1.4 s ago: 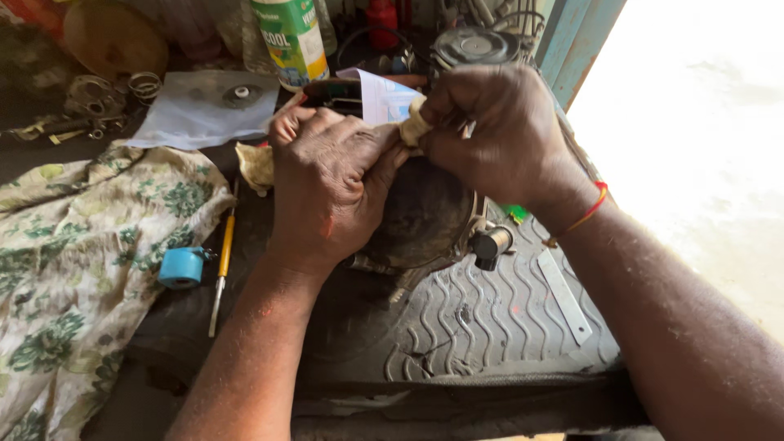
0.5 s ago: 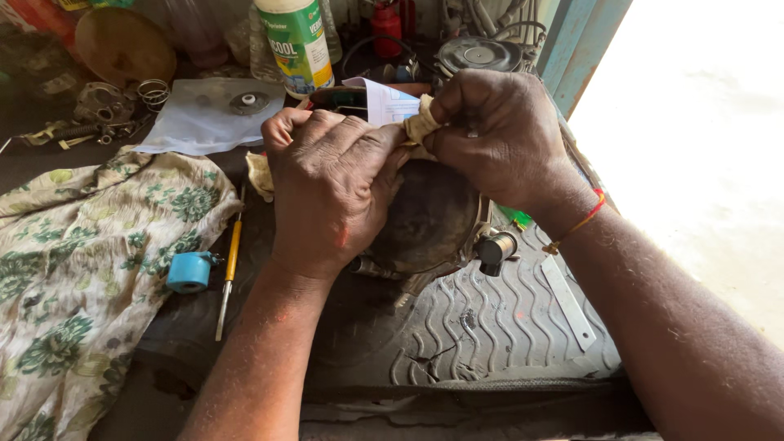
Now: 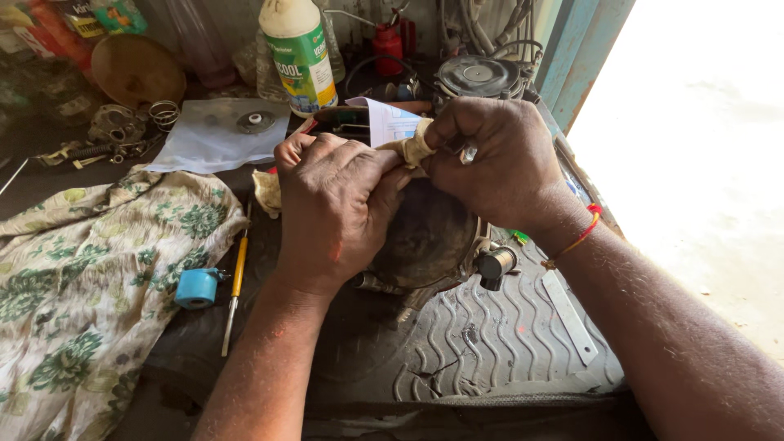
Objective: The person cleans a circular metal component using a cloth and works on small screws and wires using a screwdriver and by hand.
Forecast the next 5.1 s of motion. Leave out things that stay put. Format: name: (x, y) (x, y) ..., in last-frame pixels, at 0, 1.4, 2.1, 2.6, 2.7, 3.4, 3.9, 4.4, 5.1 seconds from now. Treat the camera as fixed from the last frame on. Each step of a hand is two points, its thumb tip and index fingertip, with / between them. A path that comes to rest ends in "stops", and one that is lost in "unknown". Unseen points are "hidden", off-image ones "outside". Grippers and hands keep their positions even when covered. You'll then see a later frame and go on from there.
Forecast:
tan cleaning cloth: (413, 147) (414, 143) (416, 148) (427, 135) (428, 135) (409, 142) (372, 131) (209, 130) (277, 179)
small brass valve pin: hidden hidden hidden (408, 166) (405, 163) (396, 170) (434, 187) (442, 186) (454, 185)
flat steel blade: (570, 318) (570, 318) (570, 318) (570, 318) (570, 318) (570, 318) (570, 318) (570, 318) (562, 286)
left hand: (415, 174)/(400, 158) (405, 164)/(392, 175) (405, 163)/(388, 175) (413, 172)/(403, 162) (409, 169)/(401, 160) (408, 175)/(400, 160) (423, 192)/(413, 182) (359, 156)/(350, 152) (449, 190)/(438, 186)
right hand: (429, 161)/(437, 145) (428, 169)/(417, 152) (429, 167)/(423, 153) (450, 120)/(443, 118) (459, 119)/(449, 116) (430, 168)/(424, 153) (453, 61)/(443, 54) (290, 43)/(313, 50) (562, 309)/(584, 306)

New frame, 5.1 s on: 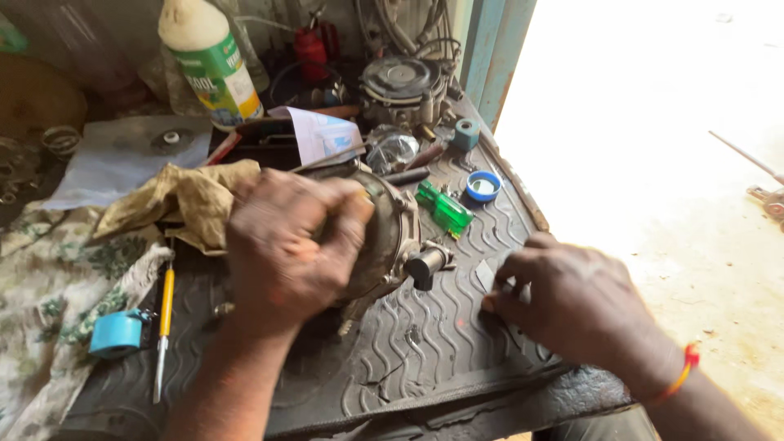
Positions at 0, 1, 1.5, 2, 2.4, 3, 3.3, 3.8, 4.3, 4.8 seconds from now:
small brass valve pin: (365, 196) (373, 199) (369, 198) (372, 201) (376, 199) stops
flat steel blade: (489, 278) (427, 196) (398, 195) (397, 201) (402, 190) (392, 193) stops
left hand: (360, 201)/(349, 198) (370, 209)/(360, 205) (371, 210)/(359, 204) (371, 209)/(360, 203) stops
right hand: (492, 300)/(512, 294) (424, 202)/(423, 185) (405, 197)/(408, 195) (412, 204)/(412, 195) (418, 198)/(417, 188) (409, 204)/(405, 195) (408, 205)/(406, 200) stops

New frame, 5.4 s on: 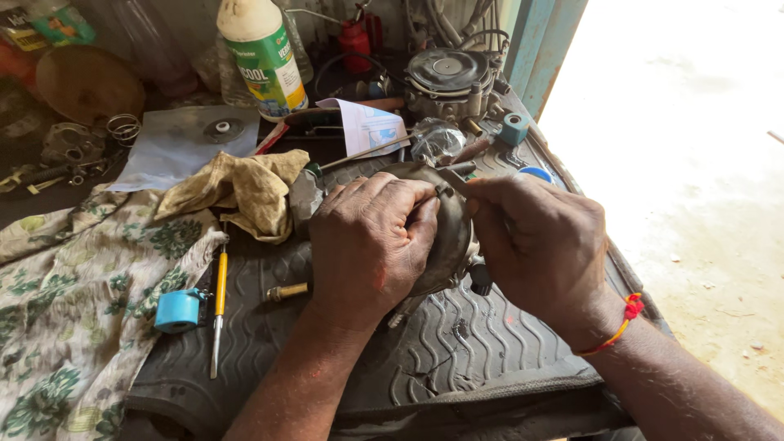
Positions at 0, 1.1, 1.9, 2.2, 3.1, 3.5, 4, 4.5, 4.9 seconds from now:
small brass valve pin: (441, 190) (442, 187) (440, 188) (438, 188) (441, 187) (436, 188) (414, 179) (393, 170) (393, 175)
flat steel blade: (456, 183) (470, 184) (456, 186) (453, 187) (461, 183) (455, 185) (527, 144) (507, 286) (527, 297)
left hand: (434, 202)/(425, 194) (432, 204)/(431, 189) (432, 205)/(430, 191) (433, 205)/(430, 190) (431, 204)/(429, 192) (430, 203)/(429, 192) (418, 188)/(417, 180) (390, 176)/(383, 167) (389, 177)/(382, 170)
right hand: (472, 198)/(466, 187) (489, 199)/(482, 190) (478, 201)/(472, 191) (479, 200)/(473, 193) (478, 197)/(474, 190) (478, 202)/(471, 193) (542, 164)/(538, 153) (511, 278)/(504, 269) (502, 137)/(487, 140)

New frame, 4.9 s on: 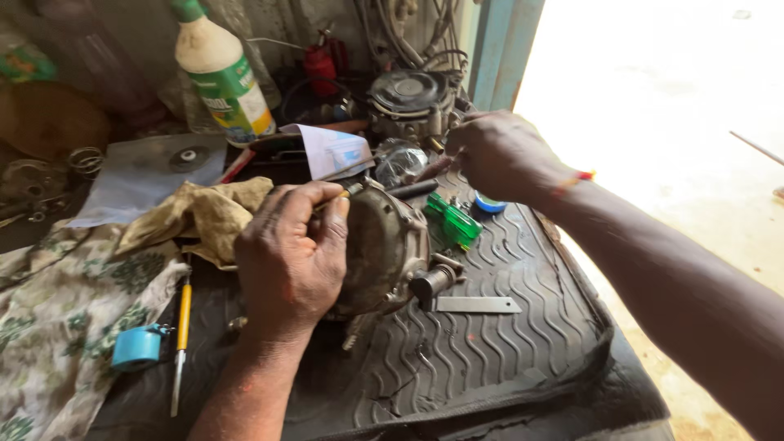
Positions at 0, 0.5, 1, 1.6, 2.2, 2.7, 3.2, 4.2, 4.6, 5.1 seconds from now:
small brass valve pin: (347, 194) (350, 193) (347, 181) (543, 201) (507, 184) (498, 175) (502, 179) (507, 201) stops
brown sandpaper strip: (436, 168) (419, 164) (531, 194) hidden hidden hidden (524, 238) (532, 228) (537, 230) (530, 240)
left hand: (343, 195)/(336, 189) (341, 196)/(330, 199) (338, 182)/(327, 189) (539, 202)/(537, 203) (499, 183)/(501, 179) (485, 174)/(492, 163) (492, 180)/(499, 179) (508, 192)/(504, 196) (503, 196)/(501, 201) (496, 192)/(490, 189)
right hand: (462, 149)/(449, 153) (433, 151)/(435, 156) (541, 175)/(536, 157) (549, 212)/(537, 186) (514, 251)/(520, 185) (504, 256)/(508, 230) (530, 238)/(528, 225) (534, 195)/(533, 187) (533, 199)/(530, 195) (536, 212)/(517, 207)

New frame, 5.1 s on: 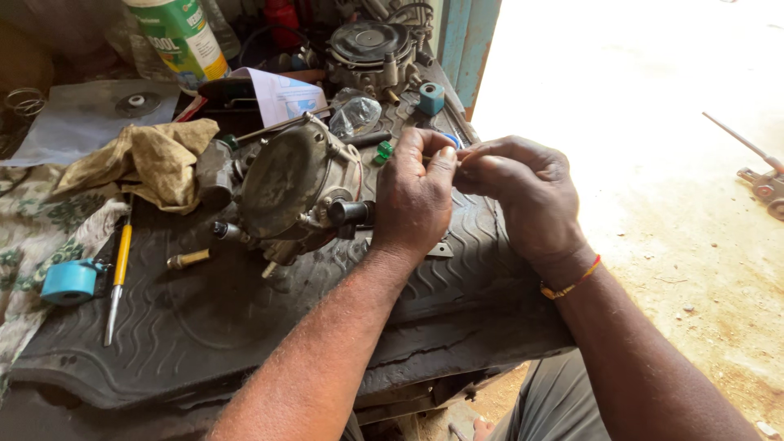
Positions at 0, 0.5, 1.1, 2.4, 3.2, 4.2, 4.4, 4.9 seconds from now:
left hand: (448, 146)/(444, 144) (443, 150)/(436, 132) (452, 142)/(461, 138) (450, 130)/(466, 144) (458, 140)/(468, 148) (439, 130)/(448, 143) (444, 131)/(451, 142) (455, 139)/(457, 151)
right hand: (485, 165)/(467, 160) (466, 175)/(464, 162) (469, 165)/(476, 159) (473, 156)/(500, 154) (474, 166)/(502, 160) (489, 149)/(493, 142) (482, 152)/(478, 149) (472, 168)/(470, 161)

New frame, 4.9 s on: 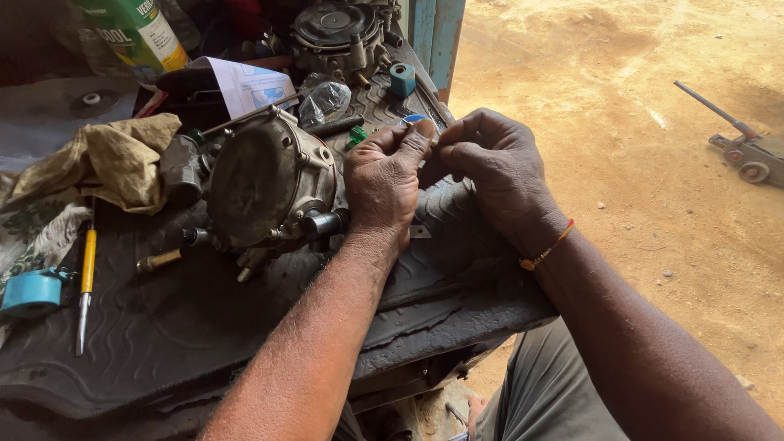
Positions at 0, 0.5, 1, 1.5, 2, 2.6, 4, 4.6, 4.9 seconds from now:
small brass valve pin: (432, 142) (439, 141) (441, 133) (445, 137) (442, 136) (448, 135) stops
brown sandpaper strip: (431, 172) (446, 179) (449, 174) (449, 179) stops
left hand: (428, 122)/(431, 134) (440, 132)/(442, 136) (436, 129)/(443, 129) (441, 130)/(450, 134) (440, 127)/(451, 128) (444, 127)/(453, 130) stops
right hand: (447, 151)/(444, 144) (457, 148)/(463, 143) (465, 142)/(469, 141) stops

